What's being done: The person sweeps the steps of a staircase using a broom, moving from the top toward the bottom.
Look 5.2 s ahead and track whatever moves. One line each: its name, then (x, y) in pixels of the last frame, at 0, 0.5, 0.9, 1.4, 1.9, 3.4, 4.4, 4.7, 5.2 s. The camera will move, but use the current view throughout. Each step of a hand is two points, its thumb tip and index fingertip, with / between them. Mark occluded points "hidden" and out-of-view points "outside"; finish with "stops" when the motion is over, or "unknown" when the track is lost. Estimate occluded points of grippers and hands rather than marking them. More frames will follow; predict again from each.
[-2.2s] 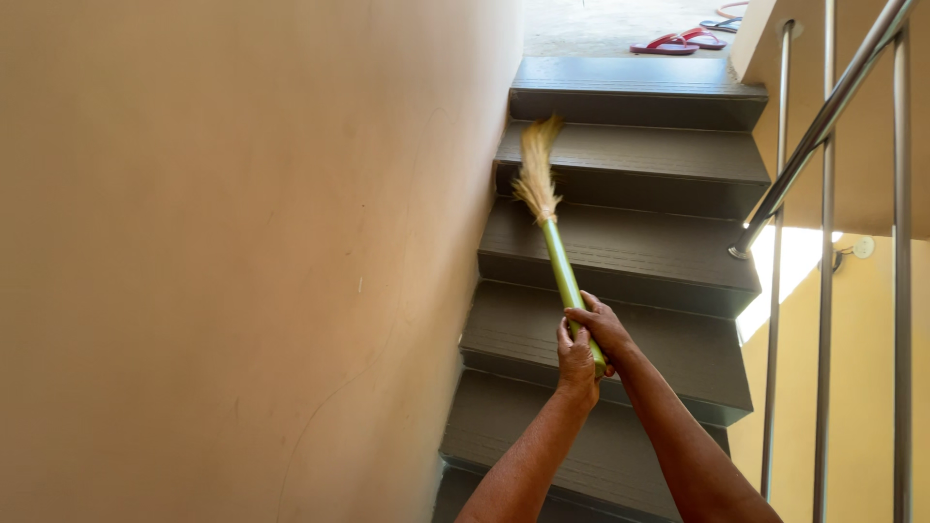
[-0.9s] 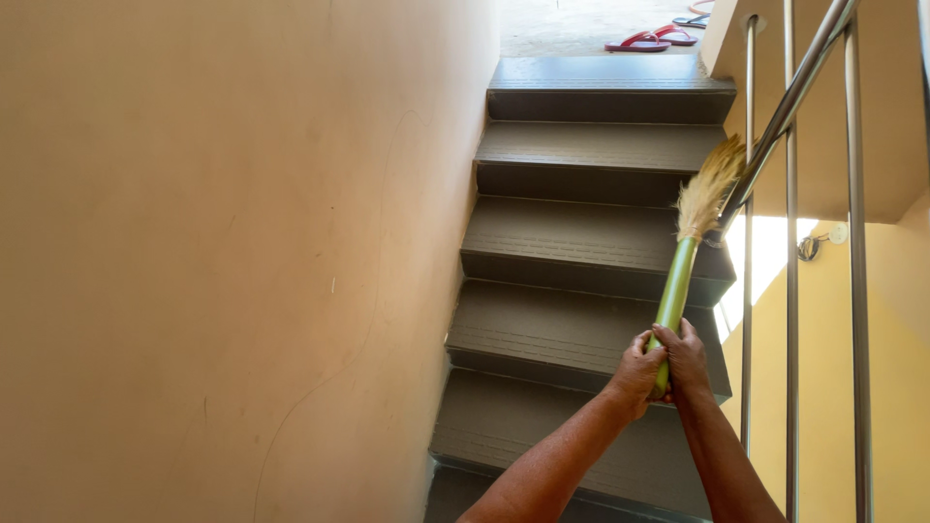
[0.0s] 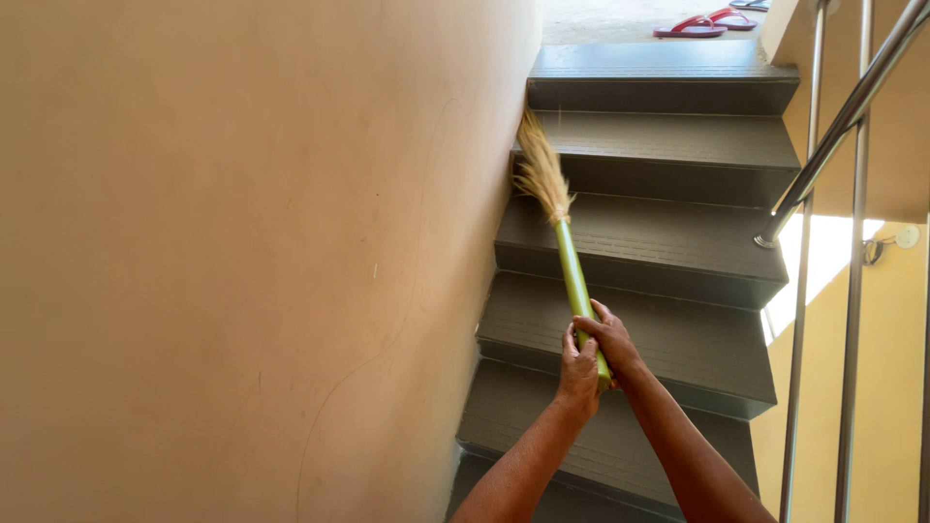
grass broom with green handle: (567, 247) (668, 268) (657, 332) (651, 336) (683, 346) (611, 333) (533, 321) (496, 325) (533, 320)
left hand: (589, 336)/(575, 323) (643, 384)/(634, 359) (621, 431)/(610, 410) (657, 481)/(620, 426) (665, 492)/(636, 435) (591, 483)/(569, 434) (553, 448)/(526, 416) (545, 448)/(512, 422) (557, 450)/(532, 419)
right hand: (577, 318)/(589, 301) (633, 350)/(654, 334) (614, 393)/(630, 382) (631, 412)/(650, 397) (644, 424)/(672, 415) (576, 414)/(607, 397) (527, 396)/(550, 369) (505, 401)/(526, 371) (529, 398)/(550, 367)

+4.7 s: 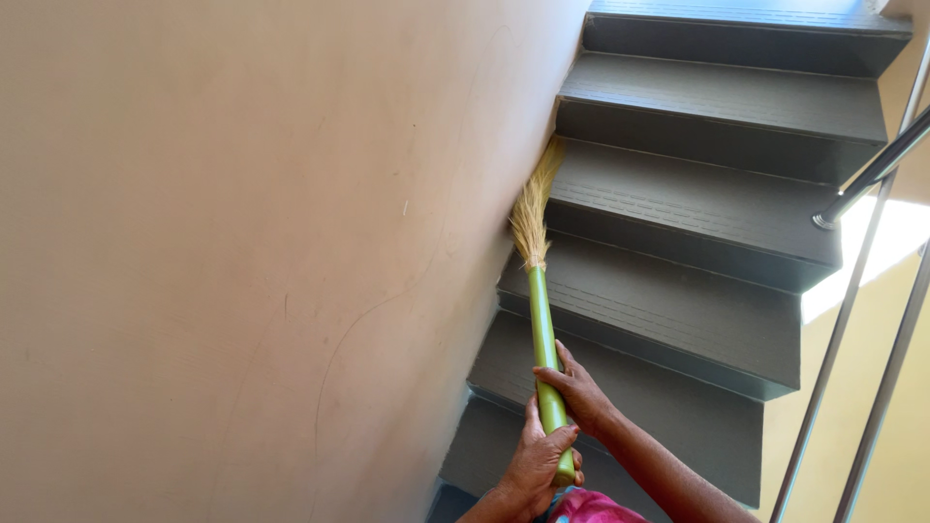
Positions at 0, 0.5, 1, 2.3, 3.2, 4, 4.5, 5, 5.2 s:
grass broom with green handle: (539, 293) (580, 295) (601, 295) (676, 293) (624, 284) (690, 307) (676, 311) (621, 315) (642, 342)
left hand: (575, 426)/(541, 393) (589, 431)/(563, 394) (663, 444)/(603, 401) (787, 437)/(772, 407) (651, 339)/(649, 354) (656, 373)/(648, 365) (631, 370)/(621, 352) (564, 391)/(556, 348) (576, 410)/(572, 368)
right hand: (537, 372)/(560, 344) (563, 373)/(587, 345) (610, 382)/(627, 349) (736, 387)/(735, 347) (649, 355)/(647, 336) (645, 375)/(662, 365) (645, 390)/(649, 372) (667, 411)/(664, 396) (649, 412)/(647, 400)

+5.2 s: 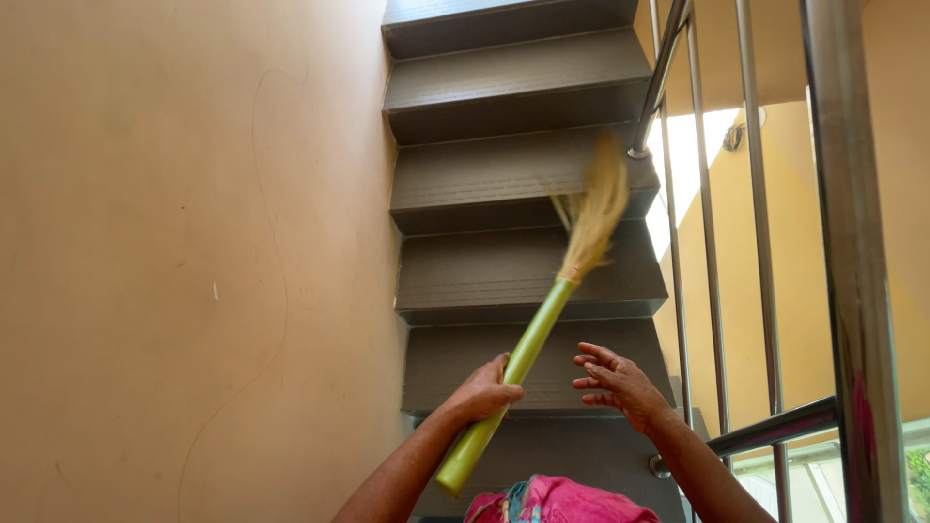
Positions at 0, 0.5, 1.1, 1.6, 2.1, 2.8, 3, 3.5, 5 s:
grass broom with green handle: (555, 301) (574, 308) (738, 368) (685, 384) (641, 367) (614, 351) (659, 367) (619, 342) (583, 348)
left hand: (520, 395)/(506, 353) (560, 394)/(558, 383) (735, 445)/(736, 435) (702, 430)/(696, 425) (688, 437)/(682, 426) (663, 391)/(644, 356) (684, 432)/(690, 384) (653, 395)/(666, 385) (619, 377)/(620, 370)
right hand: (587, 362)/(585, 348) (555, 334)/(552, 336) (757, 421)/(740, 434) (717, 472)/(721, 468) (669, 428)/(669, 419) (696, 511)/(709, 455) outside/(749, 484) outside/(704, 458) (706, 457)/(696, 409)

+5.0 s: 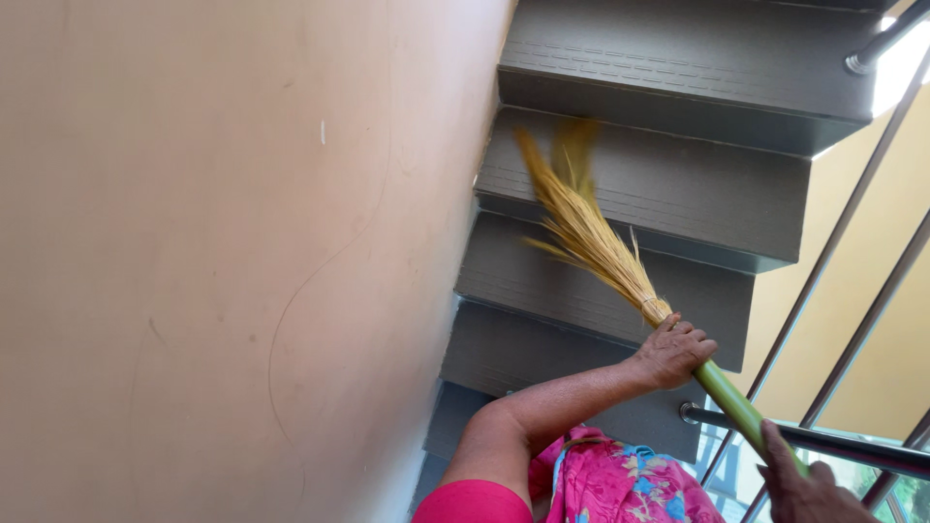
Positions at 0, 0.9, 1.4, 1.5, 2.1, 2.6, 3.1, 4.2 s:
grass broom with green handle: (667, 323) (674, 301) (635, 288) (617, 306) (660, 284) (671, 317) (817, 415) (594, 306)
left hand: (699, 364)/(703, 358) (718, 341)/(721, 333) (667, 310)/(670, 308) (650, 327)/(653, 324) (695, 323)/(700, 313) (690, 349)/(691, 343) (826, 470)/(839, 467) (606, 329)/(614, 323)
right hand: (763, 468)/(771, 422) (799, 414)/(794, 367) (752, 405)/(746, 356) (751, 416)/(741, 368) (734, 425)/(726, 376) (756, 452)/(755, 406) outside/(844, 520) (693, 421)/(670, 378)

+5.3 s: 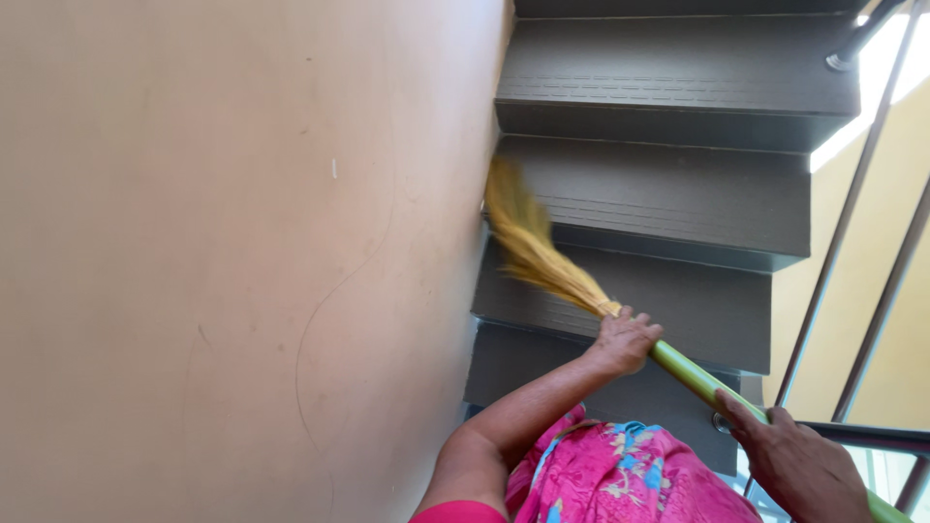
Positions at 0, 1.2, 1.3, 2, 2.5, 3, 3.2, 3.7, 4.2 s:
grass broom with green handle: (622, 318) (775, 389) (740, 370) (635, 369) (660, 332) (710, 349) (753, 359) (789, 431) (656, 369)
left hand: (645, 343)/(652, 339) (783, 443)/(796, 436) (748, 420)/(761, 410) (679, 403)/(683, 392) (688, 371)/(695, 354) (727, 394)/(736, 379) (761, 408)/(771, 395) (786, 491)/(810, 490) (677, 413)/(681, 407)
right hand: (742, 438)/(728, 390) outside/(824, 498) outside/(796, 486) (802, 493)/(776, 439) (819, 511)/(800, 450) outside/(814, 472) outside/(806, 486) outside outside/(743, 489)

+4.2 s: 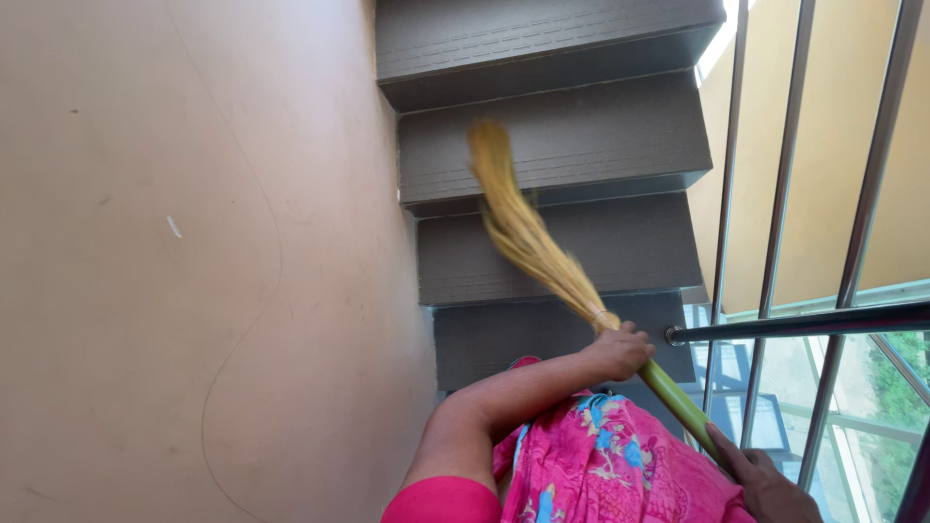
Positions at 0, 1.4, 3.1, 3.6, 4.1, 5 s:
grass broom with green handle: (610, 328) (672, 286) (610, 242) (588, 258) (569, 313) (583, 348)
left hand: (636, 367)/(640, 359) (692, 360)/(717, 341) (594, 295)/(575, 266) (570, 305)/(550, 280) (558, 408)/(531, 365) (511, 510)/(500, 459)
right hand: (725, 469)/(711, 423) (709, 389)/(726, 358) unknown

